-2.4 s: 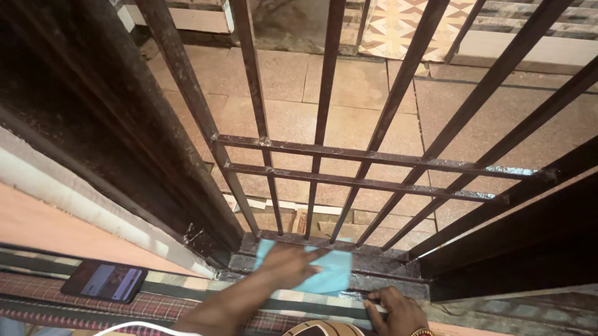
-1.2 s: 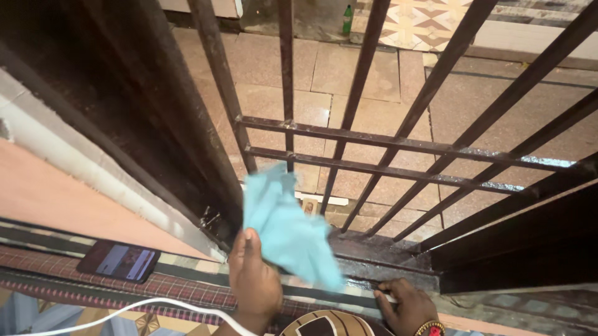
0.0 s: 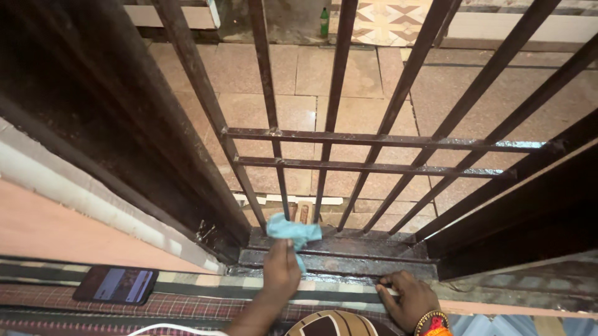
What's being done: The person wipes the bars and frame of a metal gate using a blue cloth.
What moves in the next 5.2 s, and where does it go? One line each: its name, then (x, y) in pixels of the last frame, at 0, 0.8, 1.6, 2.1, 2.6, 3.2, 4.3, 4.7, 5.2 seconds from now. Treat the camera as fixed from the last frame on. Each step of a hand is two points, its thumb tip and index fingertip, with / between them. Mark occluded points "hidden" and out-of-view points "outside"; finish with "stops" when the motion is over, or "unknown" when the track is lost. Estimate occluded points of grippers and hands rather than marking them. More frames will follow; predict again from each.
light blue cloth: (293, 232) (332, 205) (330, 198) (328, 171) (328, 185) (331, 181) (329, 176) (320, 228) (352, 193)
left hand: (292, 244)/(296, 232) (324, 214)/(333, 198) (337, 198)/(339, 193) (342, 171)/(341, 177) (341, 183)/(341, 189) (344, 180)/(342, 185) (357, 186)/(351, 179) (344, 235)/(345, 226) (371, 205)/(368, 191)

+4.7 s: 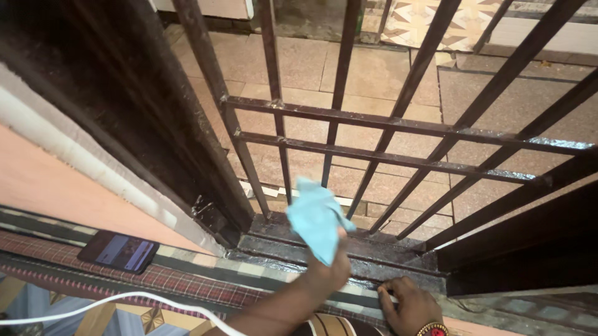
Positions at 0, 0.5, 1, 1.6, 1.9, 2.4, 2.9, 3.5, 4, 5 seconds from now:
light blue cloth: (317, 217) (353, 186) (382, 172) (381, 177) (361, 214) (365, 207) (376, 228) (379, 214) (397, 209) (420, 201)
left hand: (340, 227)/(343, 218) (372, 199)/(370, 185) (391, 189)/(390, 176) (383, 183)/(386, 179) (366, 210)/(369, 211) (362, 205)/(367, 201) (378, 242)/(381, 221) (405, 226)/(398, 224) (419, 227)/(418, 219) (430, 235)/(437, 202)

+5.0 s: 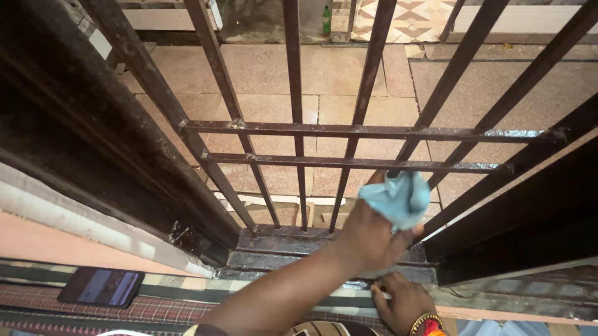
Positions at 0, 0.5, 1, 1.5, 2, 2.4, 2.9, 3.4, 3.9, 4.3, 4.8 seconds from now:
light blue cloth: (399, 198) (377, 213) (370, 222) (402, 271) (411, 226) (418, 183) (389, 222) (375, 234) (393, 201) (383, 214) (376, 243)
left hand: (412, 231)/(415, 197) (376, 218)/(379, 210) (365, 223)/(370, 219) (394, 317)/(397, 280) (325, 233)/(318, 225) (284, 215)/(264, 206) (284, 208)/(281, 220) (289, 212)/(281, 223) (292, 208)/(279, 222) stops
right hand: (375, 291)/(379, 285) (375, 289)/(378, 283) (375, 290)/(378, 284) (386, 277)/(388, 268) (407, 224)/(405, 214) (429, 172)/(427, 166) (395, 220)/(390, 209) (385, 223)/(382, 225) (414, 195)/(409, 177) (392, 204)/(388, 200) (388, 238)/(388, 223)

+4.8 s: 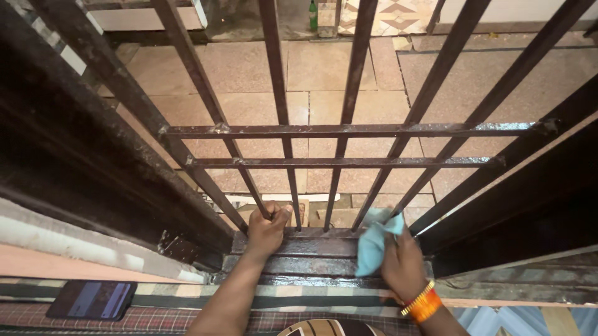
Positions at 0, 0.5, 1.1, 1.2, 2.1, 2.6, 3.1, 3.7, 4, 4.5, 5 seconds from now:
light blue cloth: (377, 241) (506, 260) (458, 192) (455, 195) (418, 233) (529, 298) outside (559, 269) outside (548, 273) (554, 203)
left hand: (289, 208)/(276, 223) (288, 207)/(275, 224) (288, 208)/(274, 224) (288, 207)/(275, 223) (285, 208)/(272, 223) (281, 211)/(271, 223) (279, 210)/(266, 224) (277, 211)/(266, 224) (275, 210)/(265, 225) (274, 211)/(263, 224) (276, 206)/(267, 218)
right hand: (388, 234)/(387, 219) (479, 225)/(477, 209) (483, 177)/(471, 157) (473, 180)/(463, 163) (426, 209)/(433, 190) (534, 282)/(551, 271) (533, 209)/outside (548, 300)/(557, 275) (566, 249)/outside (527, 283)/(545, 289) (562, 189)/(552, 179)

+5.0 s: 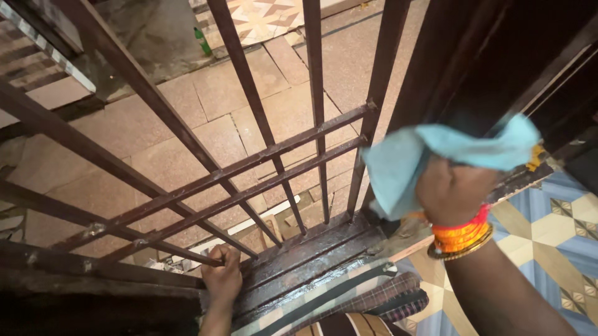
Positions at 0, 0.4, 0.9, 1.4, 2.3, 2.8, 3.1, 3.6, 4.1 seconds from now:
light blue cloth: (439, 154) (408, 200) (452, 156) (418, 209) (446, 181) (433, 195) (463, 164) (465, 177) (442, 195)
left hand: (235, 248)/(231, 263) (232, 244)/(229, 259) (230, 250)/(228, 265) (230, 248)/(229, 268) (227, 251)/(226, 267) (342, 259)/(336, 253) (438, 227)/(422, 186) (468, 191)/(468, 164) (445, 224)/(442, 190)
right hand: (439, 140)/(430, 135) (399, 187)/(397, 180) (447, 150)/(440, 140) (412, 208)/(399, 199) (435, 182)/(419, 172) (419, 193)/(406, 188) (436, 173)/(432, 165) (483, 204)/(472, 188) (446, 200)/(443, 182)

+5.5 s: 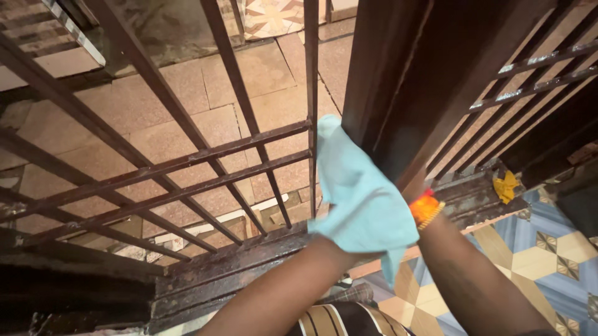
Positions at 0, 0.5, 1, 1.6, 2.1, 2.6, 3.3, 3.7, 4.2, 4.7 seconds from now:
light blue cloth: (363, 199) (341, 209) (338, 226) (327, 241) (326, 243) (327, 245) (329, 245) (330, 246) (323, 245) (340, 221)
left hand: (393, 213)/(397, 189) (370, 206)/(370, 185) (364, 218)/(364, 198) (352, 232)/(353, 215) (351, 232)/(352, 215) (350, 231)/(350, 216) (349, 232)/(351, 218) (348, 236)/(349, 223) (343, 234)/(343, 223) (363, 225)/(361, 218)

